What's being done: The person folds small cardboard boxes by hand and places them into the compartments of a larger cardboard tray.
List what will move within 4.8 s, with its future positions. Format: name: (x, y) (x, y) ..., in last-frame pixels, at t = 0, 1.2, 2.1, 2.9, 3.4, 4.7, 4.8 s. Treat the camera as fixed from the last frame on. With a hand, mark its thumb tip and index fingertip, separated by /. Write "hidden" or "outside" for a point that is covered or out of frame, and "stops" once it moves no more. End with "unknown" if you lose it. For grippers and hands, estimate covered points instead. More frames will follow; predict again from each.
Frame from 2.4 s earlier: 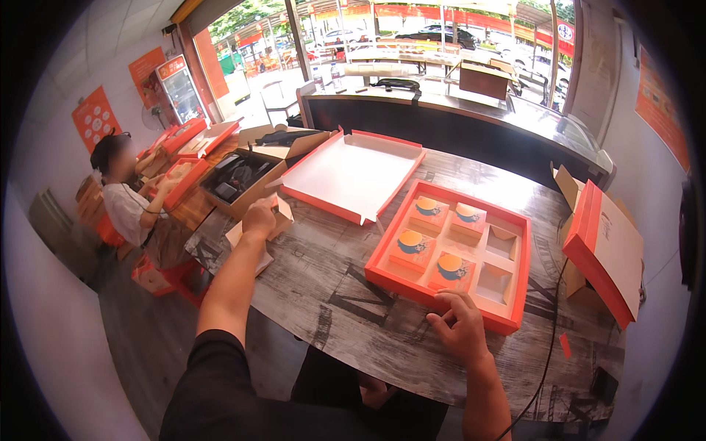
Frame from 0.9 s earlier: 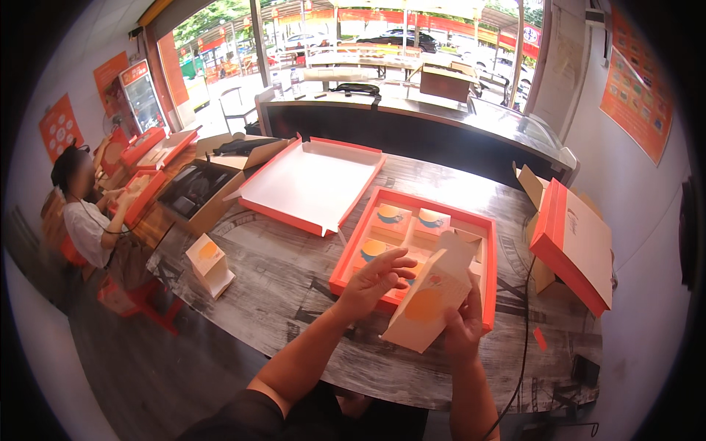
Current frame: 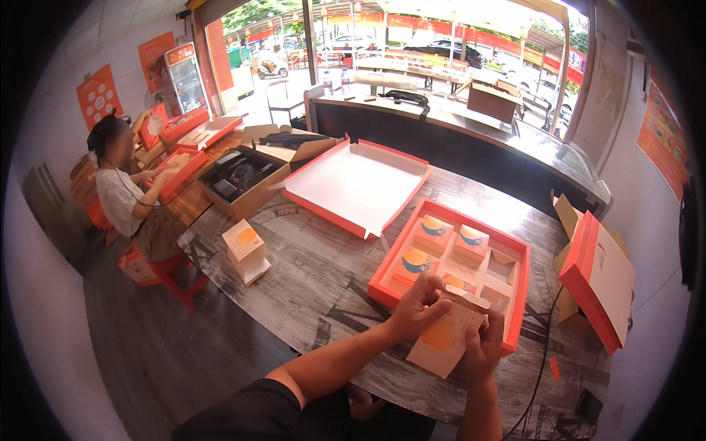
small folding cardboard box with moon print: (446, 331) (439, 340) (441, 342) (438, 342) (438, 341) (442, 346) (442, 345)
left hand: (446, 301)/(446, 289) (449, 320)/(451, 297) (454, 320)/(453, 300) (453, 320)/(453, 298) (456, 319)/(454, 298) (453, 320)/(459, 313) (454, 324)/(460, 313)
right hand: (469, 329)/(480, 309) (468, 325)/(474, 325) (468, 325)/(477, 326) (464, 329)/(470, 323) stops

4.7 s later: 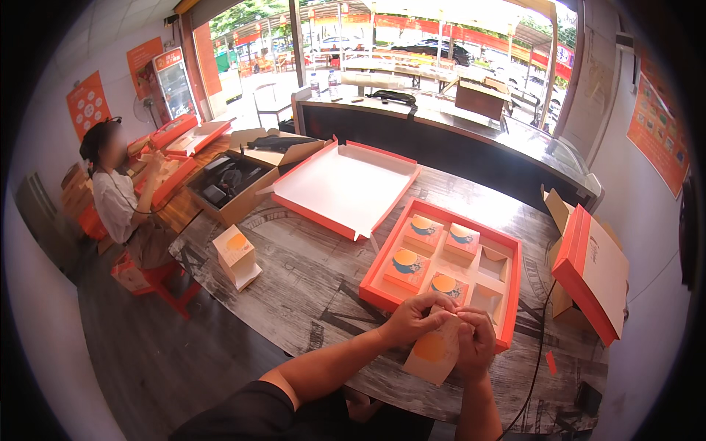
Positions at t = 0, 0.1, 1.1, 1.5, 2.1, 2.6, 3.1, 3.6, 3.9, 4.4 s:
small folding cardboard box with moon print: (436, 345) (436, 344) (430, 345) (428, 345) (434, 346) (434, 347) (437, 342) (438, 346) (444, 346) (457, 344)
left hand: (446, 319)/(451, 311) (447, 323)/(452, 311) (444, 318)/(446, 309) (441, 313)/(448, 309) (444, 311)/(453, 313) (446, 316)/(451, 310) (443, 308)/(448, 304) (443, 310)/(449, 311) (444, 321)/(452, 309) (436, 377)/(466, 308)
right hand: (461, 324)/(461, 318) (462, 323)/(462, 318) (448, 332)/(454, 323) (446, 332)/(452, 324) (464, 324)/(461, 317) (464, 320)/(460, 316) (458, 324)/(463, 308) (459, 324)/(460, 313) (466, 320)/(463, 314) (476, 315)/(470, 312)

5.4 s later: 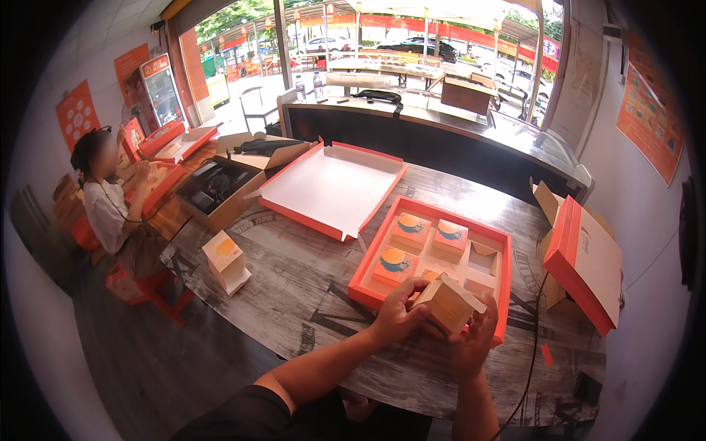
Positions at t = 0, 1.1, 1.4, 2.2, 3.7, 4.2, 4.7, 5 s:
left hand: (428, 307)/(430, 285) (433, 312)/(440, 284) (430, 310)/(433, 293) (430, 323)/(429, 295) (426, 306)/(426, 283) (427, 304)/(430, 294) (428, 298)/(431, 288) (425, 295)/(425, 271)
right hand: (451, 343)/(484, 293) (465, 318)/(467, 311) (459, 321)/(474, 304) (457, 327)/(464, 313) (452, 322)/(459, 309) (455, 318)/(459, 312) (446, 317)/(464, 293) (443, 318)/(468, 284)

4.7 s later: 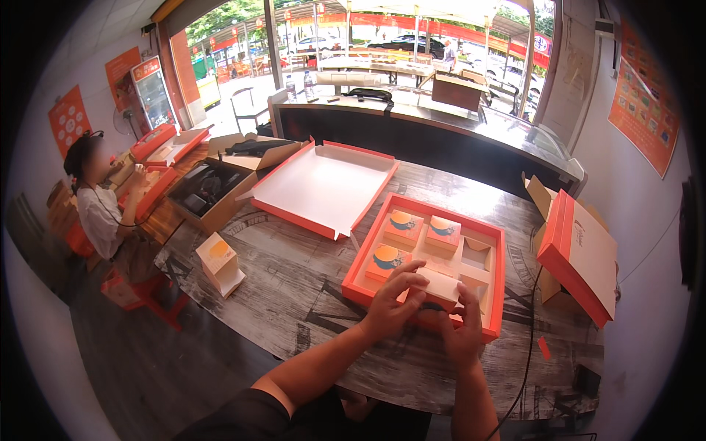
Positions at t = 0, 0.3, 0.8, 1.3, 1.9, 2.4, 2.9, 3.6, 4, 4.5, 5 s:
small folding cardboard box with moon print: (435, 295) (431, 296) (432, 297) (432, 295) (437, 291) (444, 278) (454, 286) (442, 273) (473, 245) (471, 247) (466, 246)
left hand: (421, 294)/(424, 284) (418, 291)/(417, 267) (431, 329)/(425, 269) (430, 327)/(425, 268) (429, 324)/(425, 271) (430, 318)/(423, 273) (421, 315)/(434, 296) (424, 289)/(428, 269) (464, 254)/(467, 234) (465, 259)/(471, 239) (460, 255)/(468, 236)
right hand: (440, 313)/(457, 289) (437, 314)/(461, 279) (443, 309)/(458, 282) (443, 308)/(457, 284) (459, 301)/(470, 278) (460, 301)/(481, 276) (457, 303)/(473, 279) (456, 295)/(465, 283) (421, 316)/(436, 298) (415, 319)/(430, 301) (414, 319)/(428, 302)

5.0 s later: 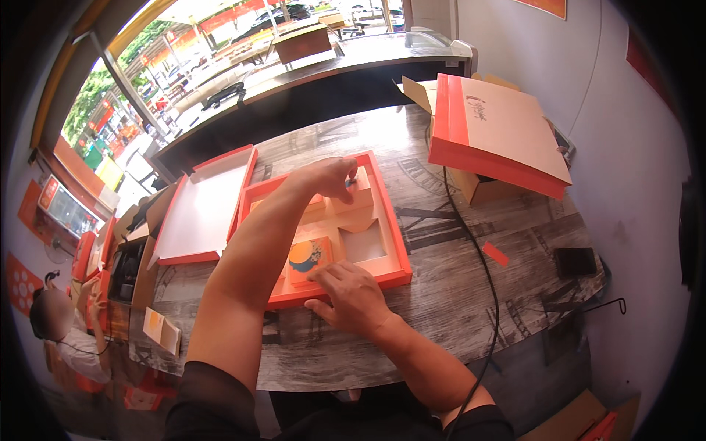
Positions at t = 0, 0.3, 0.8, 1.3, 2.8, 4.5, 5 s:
small folding cardboard box with moon print: (161, 330) (161, 330) (161, 330) (161, 330) (167, 300) (312, 302) (313, 305)
left hand: (346, 203)/(348, 178) (348, 206)/(350, 180) (376, 228)/(361, 188) (313, 236)/(296, 197) (173, 310)/(163, 295) (307, 290)/(302, 283) (304, 290)/(303, 275)
right hand: (309, 301)/(313, 277) (311, 304)/(315, 278) (315, 303)/(316, 279) (321, 298)/(323, 277) (331, 286)/(327, 267) (329, 290)/(333, 274) (328, 289)/(328, 271)

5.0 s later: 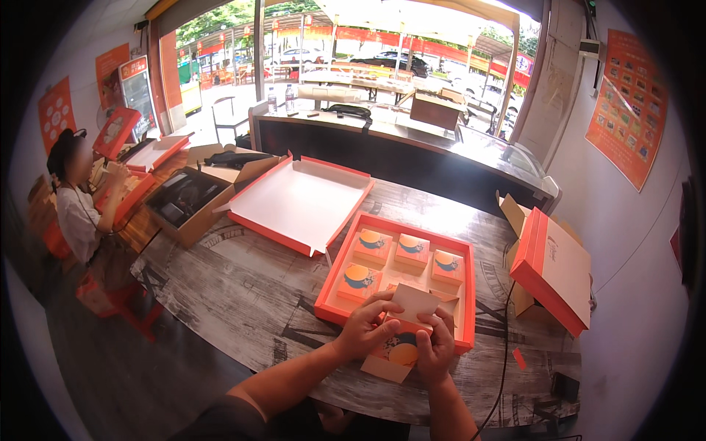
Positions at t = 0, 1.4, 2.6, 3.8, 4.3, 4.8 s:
small folding cardboard box with moon print: (402, 338) (399, 341) (394, 338) (418, 337) (408, 317) (408, 331)
left hand: (399, 324)/(400, 312) (397, 321)/(403, 307) (387, 305)/(395, 299) (399, 350)/(413, 311) (392, 324)/(389, 286) (396, 330)/(400, 314)
right hand: (417, 332)/(419, 318) (416, 331)/(426, 319) (404, 339)/(414, 318) (454, 315)/(428, 307) (429, 333)/(435, 305) (422, 336)/(426, 321)

